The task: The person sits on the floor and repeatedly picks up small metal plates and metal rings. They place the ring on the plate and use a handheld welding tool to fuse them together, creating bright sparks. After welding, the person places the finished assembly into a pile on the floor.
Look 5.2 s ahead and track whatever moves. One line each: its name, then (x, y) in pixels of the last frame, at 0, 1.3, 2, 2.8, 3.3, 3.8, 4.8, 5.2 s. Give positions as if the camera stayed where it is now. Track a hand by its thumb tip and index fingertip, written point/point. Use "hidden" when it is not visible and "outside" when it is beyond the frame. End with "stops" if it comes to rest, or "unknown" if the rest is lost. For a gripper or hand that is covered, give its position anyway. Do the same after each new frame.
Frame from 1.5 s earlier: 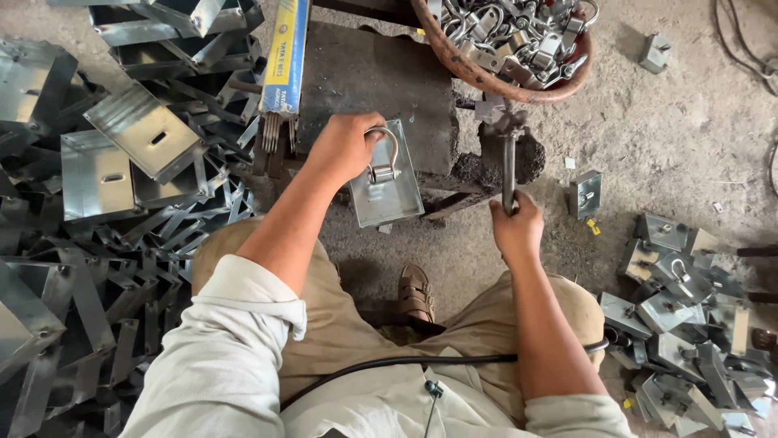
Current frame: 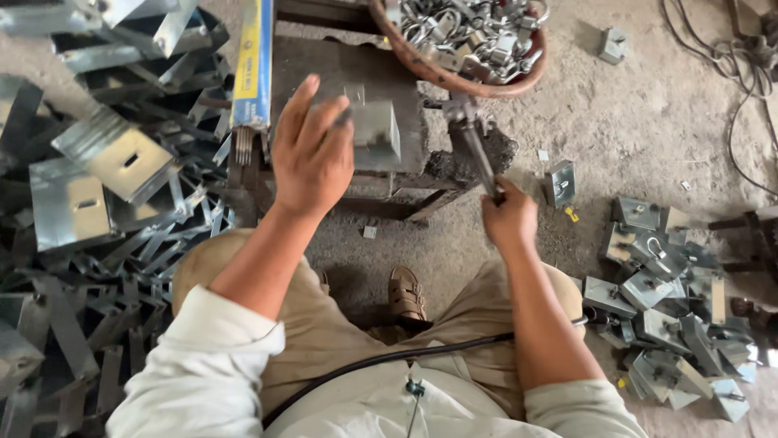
metal ring shackle with tab: (355, 100) (369, 125) (360, 121) stops
steel hammer: (477, 148) (508, 171) stops
black welding electrode holder with cable: hidden (578, 310) (571, 178) (428, 188) stops
left hand: (349, 130)/(344, 137) (362, 120)/(362, 110) (356, 117)/(356, 113) (353, 120)/(351, 115) (355, 119)/(352, 114) stops
right hand: (486, 200)/(496, 180) (567, 294)/(555, 298) (603, 178)/(569, 168) (405, 193)/(434, 169) (407, 193)/(429, 167) (403, 194)/(427, 167) (410, 186)/(436, 160) (406, 188)/(431, 160)

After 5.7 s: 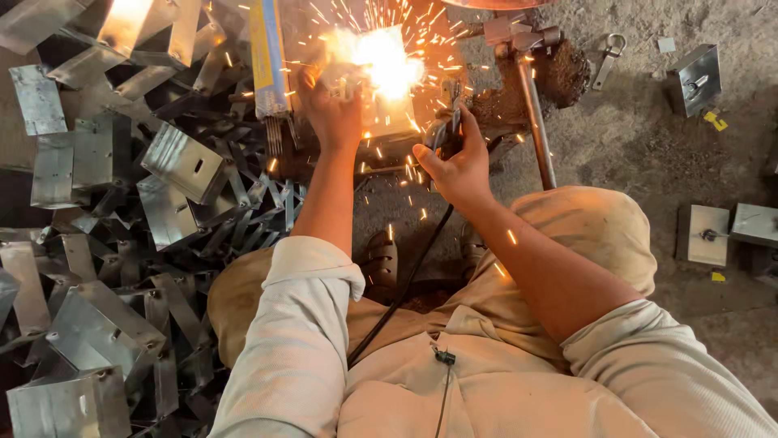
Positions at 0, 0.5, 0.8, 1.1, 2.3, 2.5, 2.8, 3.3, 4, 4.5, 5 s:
galvanized metal tray: (377, 84) (377, 84) (377, 84) (377, 84) (348, 104) (347, 113) (371, 103) (379, 119) (383, 111) stops
metal ring shackle with tab: (363, 79) (358, 79) (355, 79) (355, 79) (351, 123) (355, 134) (348, 72) (375, 110) hidden hidden hidden
black welding electrode holder with cable: (445, 134) (445, 130) (499, 98) (498, 103) (562, 125) (562, 125) (546, 131) (485, 145) (472, 143) stops
left hand: (351, 82)/(347, 67) (357, 76)/(342, 70) (340, 78)/(312, 66) (393, 141)/(313, 124) (304, 173)/(373, 149) (313, 178)/(383, 151) (340, 163)/(319, 93) (337, 172)/(318, 95) (343, 163)/(323, 86) stops
right hand: (419, 148)/(445, 108) (422, 143)/(446, 110) (458, 112)/(495, 81) (462, 124)/(523, 76) (544, 125)/(555, 104) (558, 115)/(559, 100) (544, 113)/(553, 101) (463, 160)/(484, 133) (457, 155)/(471, 131) stops

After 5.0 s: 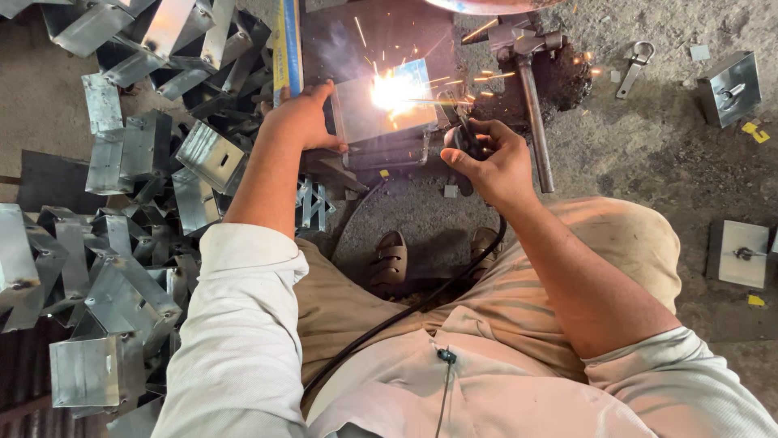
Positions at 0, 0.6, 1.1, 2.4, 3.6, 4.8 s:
black welding electrode holder with cable: (467, 140) (474, 150) (375, 230) (308, 200) (306, 196) outside
left hand: (345, 156)/(328, 80) (349, 154)/(322, 72) (458, 281)/(470, 227) (484, 255)/(498, 209) unknown
right hand: (445, 152)/(463, 130) (474, 133)/(485, 114) (409, 237)/(421, 156) (344, 219)/(349, 162) (343, 216)/(346, 160) outside

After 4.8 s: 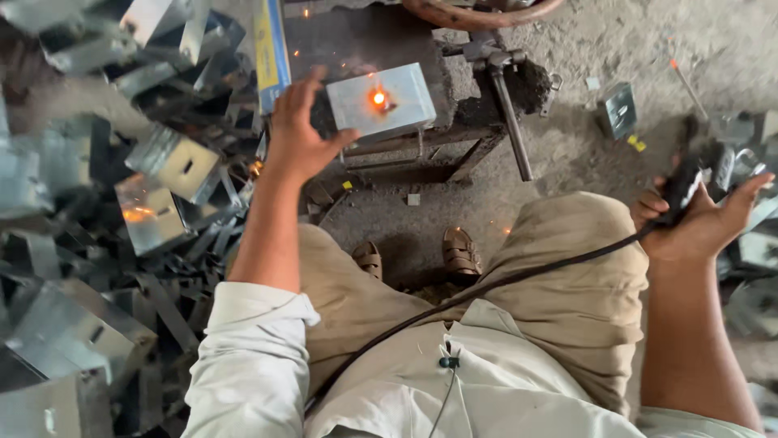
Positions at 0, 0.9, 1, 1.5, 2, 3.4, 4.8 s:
galvanized metal tray: (381, 102) (451, 152) (461, 159) (752, 222) hidden hidden hidden
metal ring shackle with tab: (383, 101) (494, 153) (508, 160) hidden hidden hidden hidden
black welding electrode holder with cable: (690, 180) (610, 256) stops
galvanized metal tray: hidden hidden hidden hidden hidden (392, 185) (506, 72)
right hand: (752, 180)/(683, 173) (602, 263)/(595, 276) (601, 262)/(596, 276) (643, 247)/(634, 262) (592, 112)/(593, 124) (449, 153)/(448, 163) (436, 150)/(437, 141)

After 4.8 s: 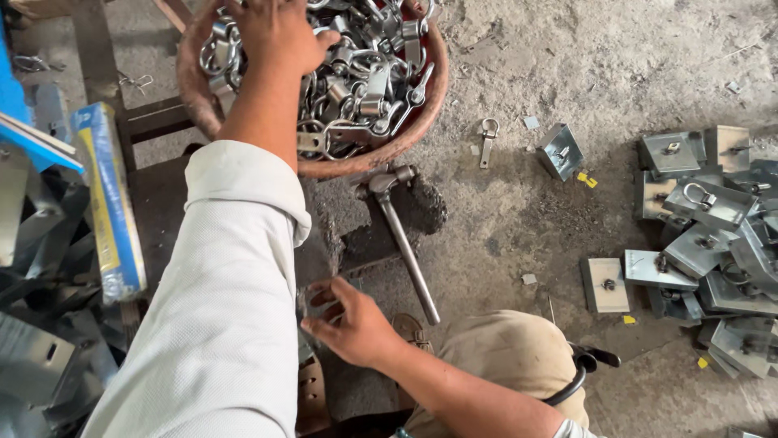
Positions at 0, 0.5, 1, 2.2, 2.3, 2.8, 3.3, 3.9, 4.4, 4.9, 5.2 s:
right hand: (304, 325)/(313, 294) (303, 321)/(306, 305) (307, 311)/(305, 303) (309, 310)/(305, 295) (310, 309)/(306, 295) (316, 308)/(313, 294) (313, 307)/(310, 293) (320, 302)/(312, 276) (325, 299)/(321, 289) stops

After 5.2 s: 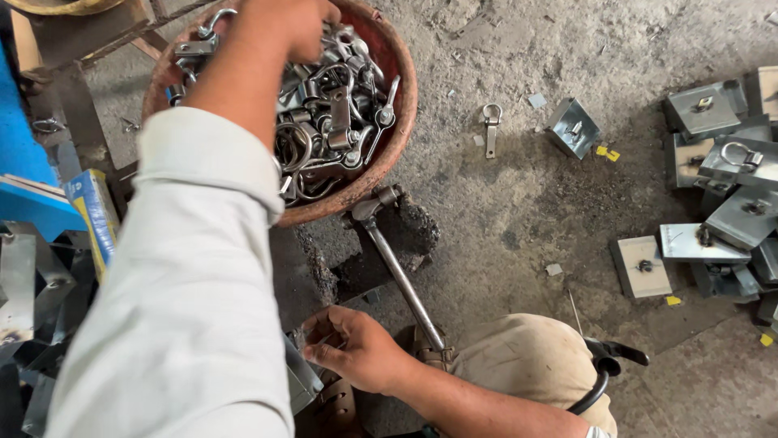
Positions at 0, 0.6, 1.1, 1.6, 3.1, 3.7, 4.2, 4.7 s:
steel hammer: (397, 268) (397, 268) (397, 268) (397, 268) (363, 255) (330, 311) outside outside
galvanized metal tray: (300, 375) (300, 375) (300, 375) (300, 375) (300, 375) (300, 375) (300, 375) (240, 386)
metal ring shackle with tab: hidden (267, 100) (217, 124) (116, 227) (212, 334) (248, 311) (254, 302) (243, 299)
left hand: (306, 51)/(338, 14) (267, 124)/(270, 81) (227, 142)/(217, 118) (167, 223)/(168, 207) (193, 322)/(195, 313) (221, 296)/(221, 283) (228, 293)/(228, 275) (217, 288)/(214, 275)
right hand: (308, 351)/(307, 335) (311, 345)/(307, 327) (309, 346)/(305, 328) (322, 326)/(326, 295) (394, 262)/(405, 235) (381, 328)/(391, 304) outside/(353, 407) outside

